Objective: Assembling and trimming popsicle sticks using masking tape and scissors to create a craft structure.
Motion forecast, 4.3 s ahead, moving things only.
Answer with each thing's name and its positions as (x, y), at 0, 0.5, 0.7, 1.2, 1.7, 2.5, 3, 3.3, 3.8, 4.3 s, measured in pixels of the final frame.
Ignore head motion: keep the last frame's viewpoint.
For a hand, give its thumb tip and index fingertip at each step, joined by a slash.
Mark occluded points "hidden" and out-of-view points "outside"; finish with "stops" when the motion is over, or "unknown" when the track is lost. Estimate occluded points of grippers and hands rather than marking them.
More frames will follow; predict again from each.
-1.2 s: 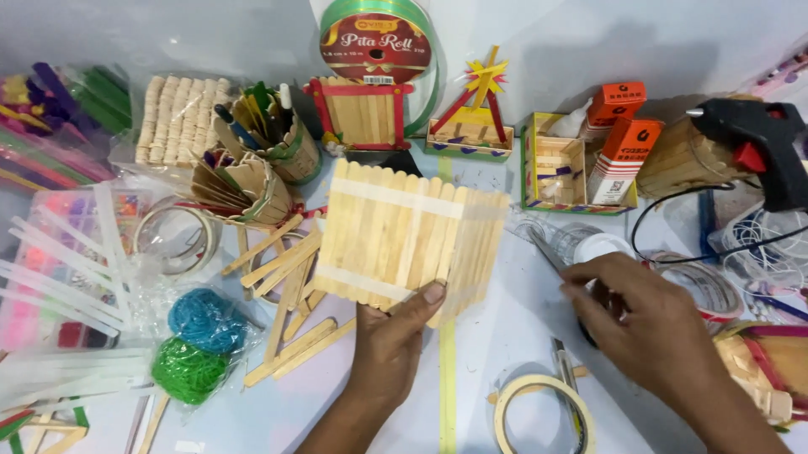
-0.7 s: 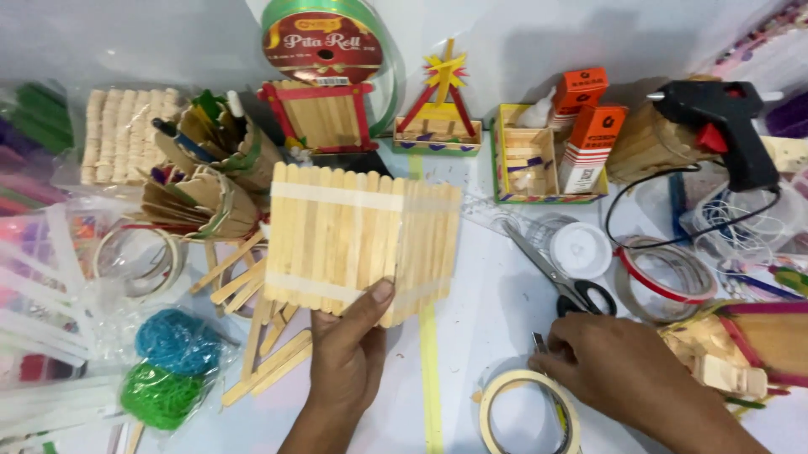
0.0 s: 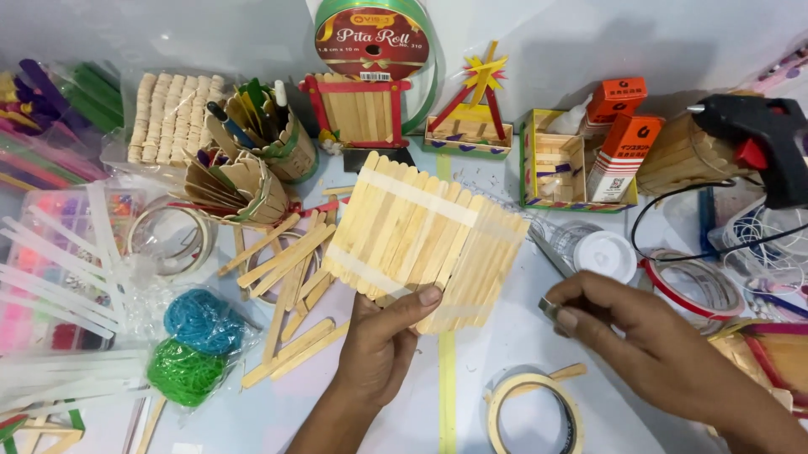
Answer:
yellow and clear utility knife: (562, 315) (543, 302) (568, 255) (565, 242) (565, 238) (577, 229) (585, 227) (578, 236) (580, 233) (591, 218)
left hand: (439, 295)/(426, 245) (445, 302)/(440, 250) (448, 304)/(437, 246) (454, 310)/(453, 260) (453, 309)/(449, 248) (455, 307)/(449, 247) (456, 306)/(449, 252) (457, 306)/(451, 248) (461, 306)/(454, 248) (458, 305)/(447, 245)
right hand: (562, 317)/(549, 317) (521, 327)/(506, 300) (509, 304)/(500, 282) (503, 297)/(488, 286) (507, 291)/(487, 280) (522, 274)/(493, 270) (529, 274)/(500, 270) (514, 285)/(490, 283) (518, 274)/(494, 277) (534, 259)/(504, 263)

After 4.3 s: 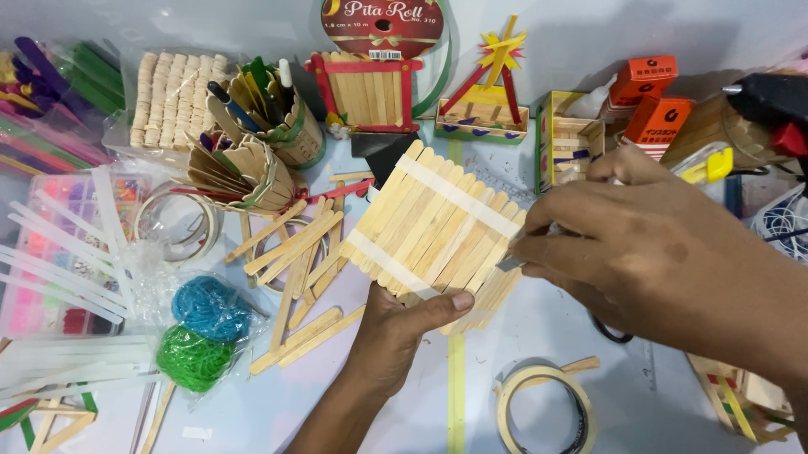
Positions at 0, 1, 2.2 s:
taped popsicle stick panel structure: (437, 236) (432, 235) (358, 225)
yellow and clear utility knife: (614, 208) (571, 257) (559, 321)
left hand: (469, 298)/(458, 235) (462, 296)/(461, 239) (418, 263)/(397, 215)
right hand: (550, 251)/(518, 255) (518, 280)/(489, 282) (613, 332)/(619, 284)

